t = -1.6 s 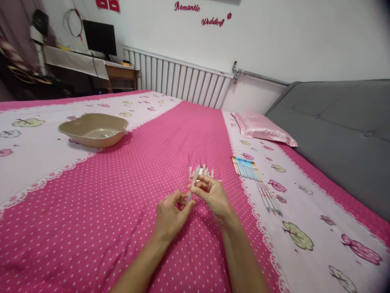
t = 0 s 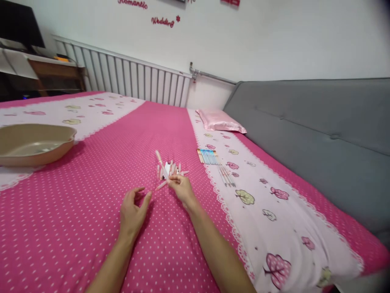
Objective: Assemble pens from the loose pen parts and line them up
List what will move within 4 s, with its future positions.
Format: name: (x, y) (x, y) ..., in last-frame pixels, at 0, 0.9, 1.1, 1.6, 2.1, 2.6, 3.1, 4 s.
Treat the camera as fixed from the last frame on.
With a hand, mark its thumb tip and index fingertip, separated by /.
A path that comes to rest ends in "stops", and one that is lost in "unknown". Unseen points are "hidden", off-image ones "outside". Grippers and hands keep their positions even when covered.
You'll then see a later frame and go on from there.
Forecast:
pale pink assembled pen: (171, 179) (228, 184) (227, 183) (225, 180) stops
left hand: (152, 192)/(147, 187) (154, 207)/(148, 198) (151, 209)/(147, 200) stops
right hand: (162, 181)/(164, 180) (226, 186)/(228, 185) stops

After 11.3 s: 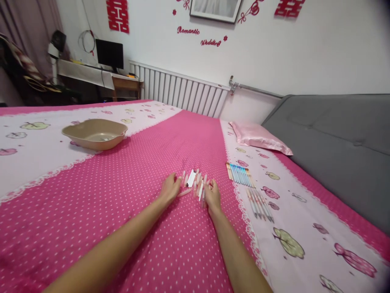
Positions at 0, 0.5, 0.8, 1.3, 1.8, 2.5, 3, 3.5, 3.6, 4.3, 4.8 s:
pile of loose pen parts: (196, 184) (204, 186) (204, 187) (201, 188) (202, 186) (201, 183) (205, 181) stops
white ink refill: hidden hidden hidden (203, 188) (203, 188) (203, 189) (204, 186) (210, 176) (212, 175) (226, 166) (223, 166)
left hand: (181, 177)/(178, 172) (203, 172)/(205, 174) (200, 172)/(204, 178) (194, 174)/(192, 182) (193, 183)/(195, 181) (191, 182)/(195, 181) (194, 183)/(195, 184) (193, 184)/(192, 186) (192, 184)/(192, 187) (200, 179)/(202, 178) (203, 179)/(204, 179)
right hand: (204, 181)/(210, 178) (213, 173)/(205, 172) (217, 170)/(208, 171) (213, 174)/(213, 168) (209, 180)/(206, 178) (205, 183)/(205, 182) (203, 185)/(204, 185) (210, 175)/(208, 180) (213, 172)/(210, 176) (226, 168)/(244, 159) (223, 169)/(237, 158)

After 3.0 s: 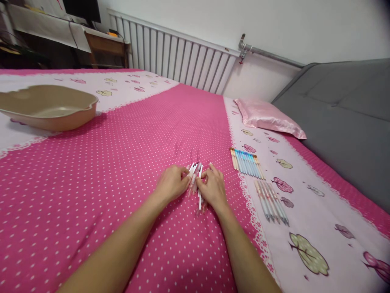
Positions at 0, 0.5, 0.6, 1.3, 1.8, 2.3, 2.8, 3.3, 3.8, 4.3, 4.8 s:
white ink refill: (200, 181) (209, 169) (211, 168) (235, 159) (231, 160) (229, 160) (207, 163) (183, 154) stops
translucent pink pen grip section: hidden hidden (191, 172) (198, 172) (200, 173) (204, 173) (203, 169) (183, 160) stops
left hand: (187, 177)/(189, 178) (185, 178)/(185, 181) (185, 178)/(185, 182) (196, 173)/(198, 172) (198, 173)/(200, 173) (203, 175)/(210, 178) (204, 173)/(210, 174) (183, 163)/(188, 161) (184, 165)/(188, 162) stops
right hand: (199, 178)/(200, 179) (209, 167)/(206, 174) (213, 164)/(209, 169) (235, 162)/(267, 149) (230, 162)/(255, 147) (225, 162)/(249, 148) (219, 162)/(221, 147) (204, 172)/(200, 170) (191, 188)/(194, 191) (187, 187)/(194, 183) (188, 185)/(193, 185)

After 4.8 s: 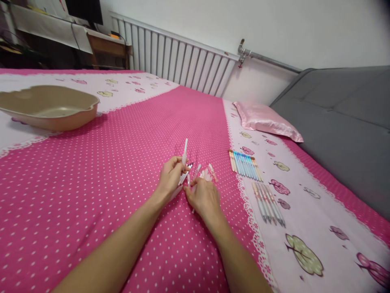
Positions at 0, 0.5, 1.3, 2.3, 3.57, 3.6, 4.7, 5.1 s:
white ink refill: (185, 155) (186, 156) (211, 166) hidden hidden hidden hidden hidden
translucent pink pen grip section: (184, 161) (185, 161) (202, 171) (202, 173) (211, 180) (212, 180) (213, 189) (211, 189)
pink patterned pen barrel: (190, 181) (206, 168) (237, 154) (226, 156) stops
left hand: (185, 167)/(188, 163) (186, 167)/(189, 165) (199, 176)/(204, 178) (199, 176)/(203, 179) (212, 184)/(218, 185) (212, 185)/(219, 186) (215, 190)/(222, 195) (213, 190)/(224, 195)
right hand: (187, 186)/(192, 186) (205, 166)/(205, 168) (238, 154)/(252, 140) (225, 157)/(238, 140) (223, 159)/(221, 151) (223, 160)/(220, 152) (220, 170)/(215, 161) (222, 169)/(215, 159)

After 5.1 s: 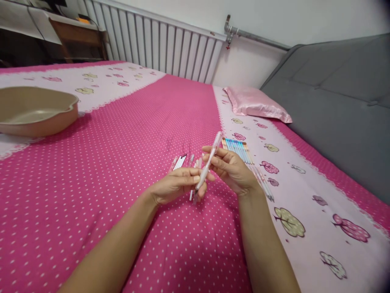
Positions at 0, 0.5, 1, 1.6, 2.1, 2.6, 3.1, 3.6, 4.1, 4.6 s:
pink patterned pen barrel: (214, 146) (211, 147) (208, 147) (210, 148) (208, 146) (208, 147) (209, 147) (208, 145) (212, 151) (206, 147)
left hand: (203, 178)/(214, 182) (207, 183)/(206, 181) (205, 181)/(206, 177) (206, 183)/(207, 178) (205, 181)/(207, 177) (205, 181)/(208, 177) (206, 183)/(207, 178) (204, 179)/(209, 177) (206, 182)/(209, 182) (202, 176)/(212, 178)
right hand: (210, 158)/(204, 150) (203, 160)/(205, 156) (209, 157)/(204, 143) (205, 158)/(202, 146) (206, 159)/(201, 146) (209, 157)/(201, 144) (202, 161)/(201, 148) (206, 158)/(200, 145) (200, 161)/(198, 150) (204, 160)/(198, 148)

